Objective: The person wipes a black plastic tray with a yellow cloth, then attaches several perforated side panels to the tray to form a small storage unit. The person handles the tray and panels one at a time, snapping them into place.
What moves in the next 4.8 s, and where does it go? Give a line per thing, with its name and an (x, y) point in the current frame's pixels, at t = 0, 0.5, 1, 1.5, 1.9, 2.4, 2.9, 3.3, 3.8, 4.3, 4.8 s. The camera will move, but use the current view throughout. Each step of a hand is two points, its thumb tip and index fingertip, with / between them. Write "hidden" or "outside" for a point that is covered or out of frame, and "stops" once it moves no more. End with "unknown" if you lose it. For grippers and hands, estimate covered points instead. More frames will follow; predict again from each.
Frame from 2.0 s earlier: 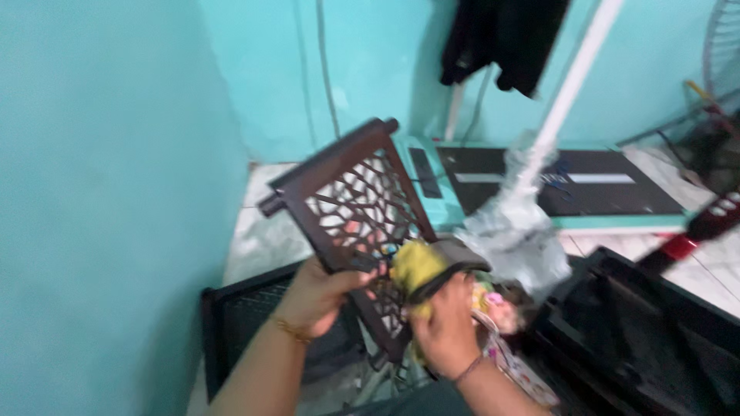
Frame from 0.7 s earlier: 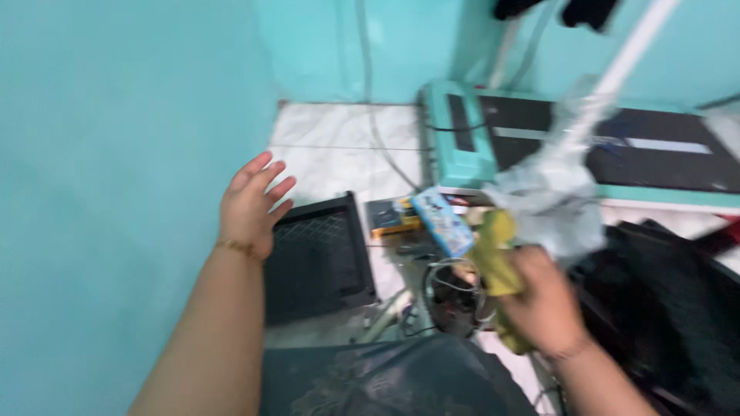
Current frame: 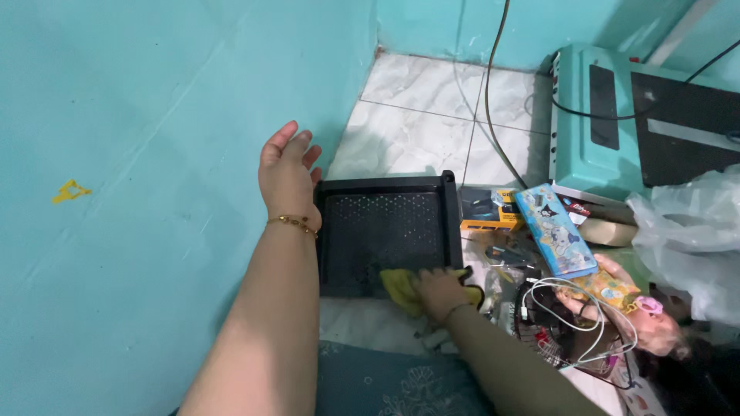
black perforated plastic tray with casters: (385, 237) (470, 131) (446, 189) (419, 155) (426, 147) (417, 154) (682, 206) hidden hidden hidden hidden
yellow and grey cloth: (410, 289) (577, 224) (593, 265) (529, 267) (542, 242) (482, 202) (588, 163) (596, 182) (714, 151) (670, 266) outside
left hand: (304, 136)/(296, 125) (289, 132)/(261, 125) (382, 173)/(378, 171) (370, 156)/(356, 150) (383, 159)/(367, 143) (350, 138)/(366, 146) (463, 136)/(488, 152) (551, 198)/(560, 168) (556, 196)/(554, 208) (550, 188)/(562, 190) (567, 193)/(569, 217)
right hand: (429, 314)/(415, 283) (558, 214)/(566, 191) (591, 221)/(583, 214) (529, 238)/(525, 237) (522, 250)/(537, 231) (458, 240)/(485, 189) (547, 185)/(629, 129) (586, 235)/(638, 177) (625, 232)/(712, 162) (680, 244)/(702, 202) outside

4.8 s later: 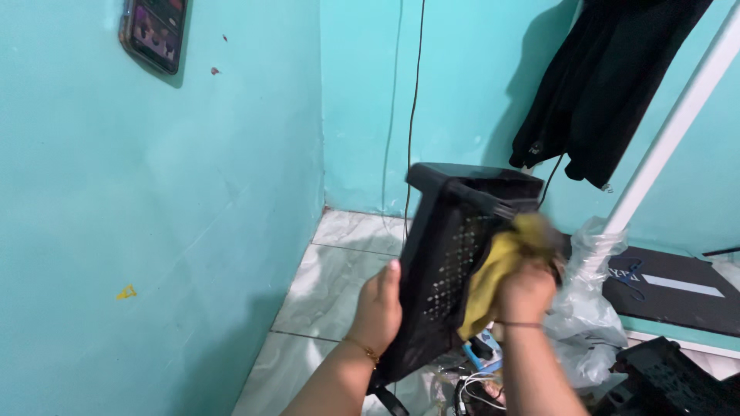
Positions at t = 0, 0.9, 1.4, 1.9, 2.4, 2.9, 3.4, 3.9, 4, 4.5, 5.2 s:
black perforated plastic tray with casters: (457, 275) (454, 304) (454, 301) (459, 285) (440, 295) (441, 288) (436, 293) (420, 283) (410, 282) (431, 292) (415, 259)
yellow and grey cloth: (506, 266) (516, 262) (534, 281) (553, 315) (562, 266) (564, 263) (544, 257) (509, 340) (520, 350) (569, 252) (510, 302)
left hand: (394, 263)/(409, 280) (430, 289)/(421, 302) (410, 290)/(406, 303) (358, 265)/(375, 278) (375, 275)/(378, 296) (373, 275)/(382, 298) (373, 274)/(387, 292) (329, 263)/(358, 272) (317, 262)/(346, 266) (332, 264)/(358, 265) (323, 256)/(355, 250)
right hand: (536, 246)/(536, 236) (514, 263)/(507, 236) (541, 260)/(540, 243) (569, 267)/(549, 254) (497, 275)/(502, 244) (524, 269)/(530, 252) (499, 274)/(515, 241) (521, 329)/(525, 316) (543, 322)/(540, 319) (572, 250)/(574, 241) (506, 306)/(502, 295)

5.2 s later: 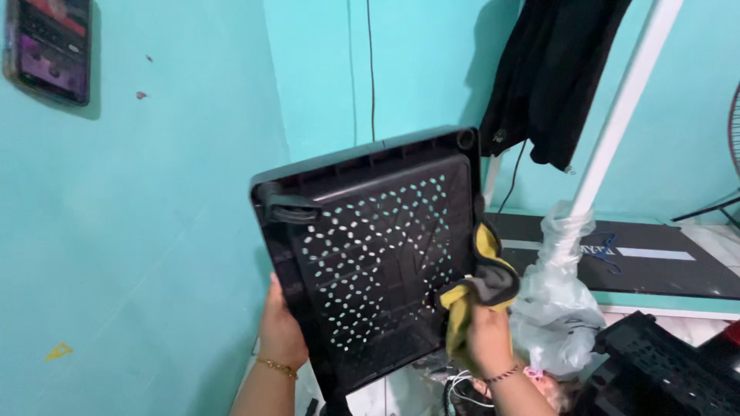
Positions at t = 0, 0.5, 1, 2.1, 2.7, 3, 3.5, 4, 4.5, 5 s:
black perforated plastic tray with casters: (376, 260) (362, 251) (372, 275) (336, 263) (358, 274) (356, 271) (352, 258) (362, 273) (341, 330) (302, 300)
yellow and grey cloth: (480, 289) (467, 263) (393, 271) (442, 306) (452, 327) (456, 332) (451, 311) (507, 275) (374, 297) (368, 322)
left hand: (277, 274)/(312, 262) (269, 268)/(307, 252) (316, 264)/(356, 266) (251, 288)/(288, 258) (263, 286)/(304, 265) (263, 290)/(306, 268) (262, 298)/(299, 268) (278, 288)/(312, 266) (348, 283)/(354, 282) (333, 273)/(331, 280)
right hand: (476, 294)/(472, 283) (459, 269)/(457, 253) (374, 328)/(375, 276) (445, 320)/(446, 297) (441, 346)/(452, 317) (462, 331)/(475, 303) (456, 331)/(454, 311) (514, 284)/(511, 295) (391, 319)/(389, 285) (404, 351)/(383, 304)

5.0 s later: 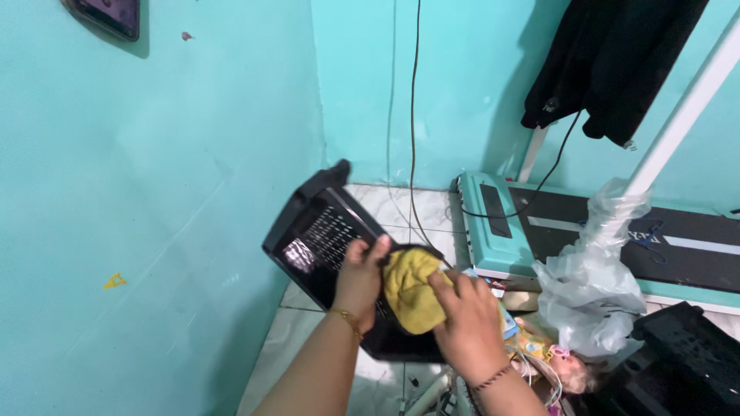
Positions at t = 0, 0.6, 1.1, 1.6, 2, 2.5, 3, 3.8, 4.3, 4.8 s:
black perforated plastic tray with casters: (347, 260) (361, 255) (392, 268) (401, 243) (395, 258) (393, 259) (426, 269) (446, 292) (508, 311) (494, 307)
yellow and grey cloth: (414, 289) (488, 286) (542, 301) (505, 294) (574, 296) (510, 283) (524, 295) (582, 302) (489, 281) (483, 271)
left hand: (381, 237)/(375, 244) (286, 243)/(315, 234) (298, 229)/(340, 219) (436, 254)/(430, 246) (373, 229)/(397, 232) (346, 230)/(370, 223) (383, 225)/(417, 239) (370, 255)/(380, 245) (435, 284)/(448, 254) (432, 292)/(444, 258)
right hand: (447, 321)/(431, 273) (496, 312)/(499, 282) (552, 291)/(533, 288) (513, 290)/(489, 277) (619, 279)/(598, 257) (500, 299)/(501, 289) (489, 317)/(518, 291) (607, 279)/(608, 278) (480, 258)/(494, 232) (475, 262)/(489, 251)

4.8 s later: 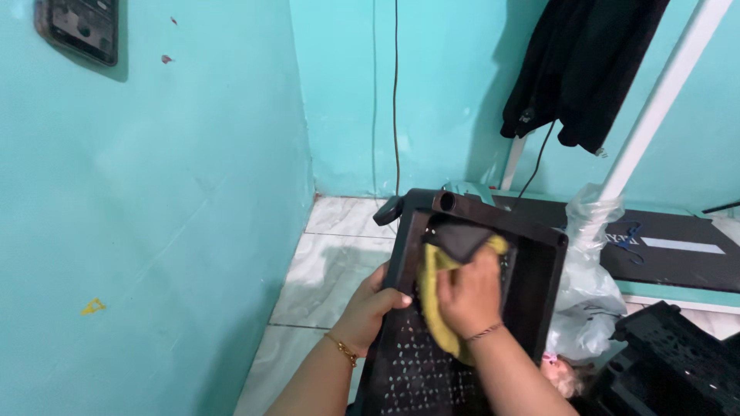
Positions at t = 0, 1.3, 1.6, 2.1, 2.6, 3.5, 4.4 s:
black perforated plastic tray with casters: (462, 312) (425, 286) (404, 256) (388, 258) (392, 254) (385, 261) (360, 223)
yellow and grey cloth: (453, 277) (446, 328) (422, 326) (396, 366) (353, 339) (445, 332) (363, 346)
left hand: (402, 300)/(414, 266) (375, 278)/(372, 236) (354, 272)/(347, 230) (359, 268)/(338, 233) (343, 256)/(345, 239) (342, 255)/(334, 228) (334, 251)/(317, 222)
right hand: (446, 269)/(459, 257) (438, 338)/(455, 333) (445, 314)/(442, 294) (396, 320)/(386, 311) (372, 361)/(372, 331) (444, 313)/(458, 299) (343, 380)/(352, 327)

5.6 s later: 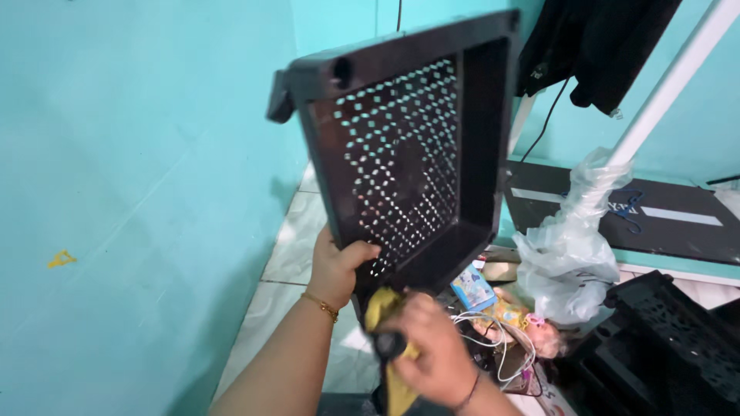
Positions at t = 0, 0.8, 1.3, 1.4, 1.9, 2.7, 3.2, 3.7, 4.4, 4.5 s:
black perforated plastic tray with casters: (405, 162) (386, 151) (371, 151) (377, 145) (377, 151) (329, 150) (387, 160) (439, 219) (419, 196) (411, 193)
yellow and grey cloth: (391, 341) (428, 297) (430, 298) (423, 285) (425, 314) (419, 288) (524, 216) (547, 286) (504, 277) (485, 291)
left hand: (370, 247)/(370, 215) (356, 244)/(355, 213) (341, 241)/(345, 212) (338, 241)/(346, 212) (344, 239)/(346, 209) (322, 224)/(316, 191) (341, 226)/(354, 208) (369, 253)/(380, 232) (362, 243)/(370, 214) (358, 240)/(363, 211)
right hand: (400, 340)/(397, 316) (436, 262)/(432, 242) (420, 265)/(405, 244) (414, 271)/(401, 240) (392, 291)/(380, 274) (432, 320)/(427, 279) (543, 241)/(538, 202) (541, 240)/(551, 238) (506, 256)/(517, 255) (497, 261)/(511, 262)

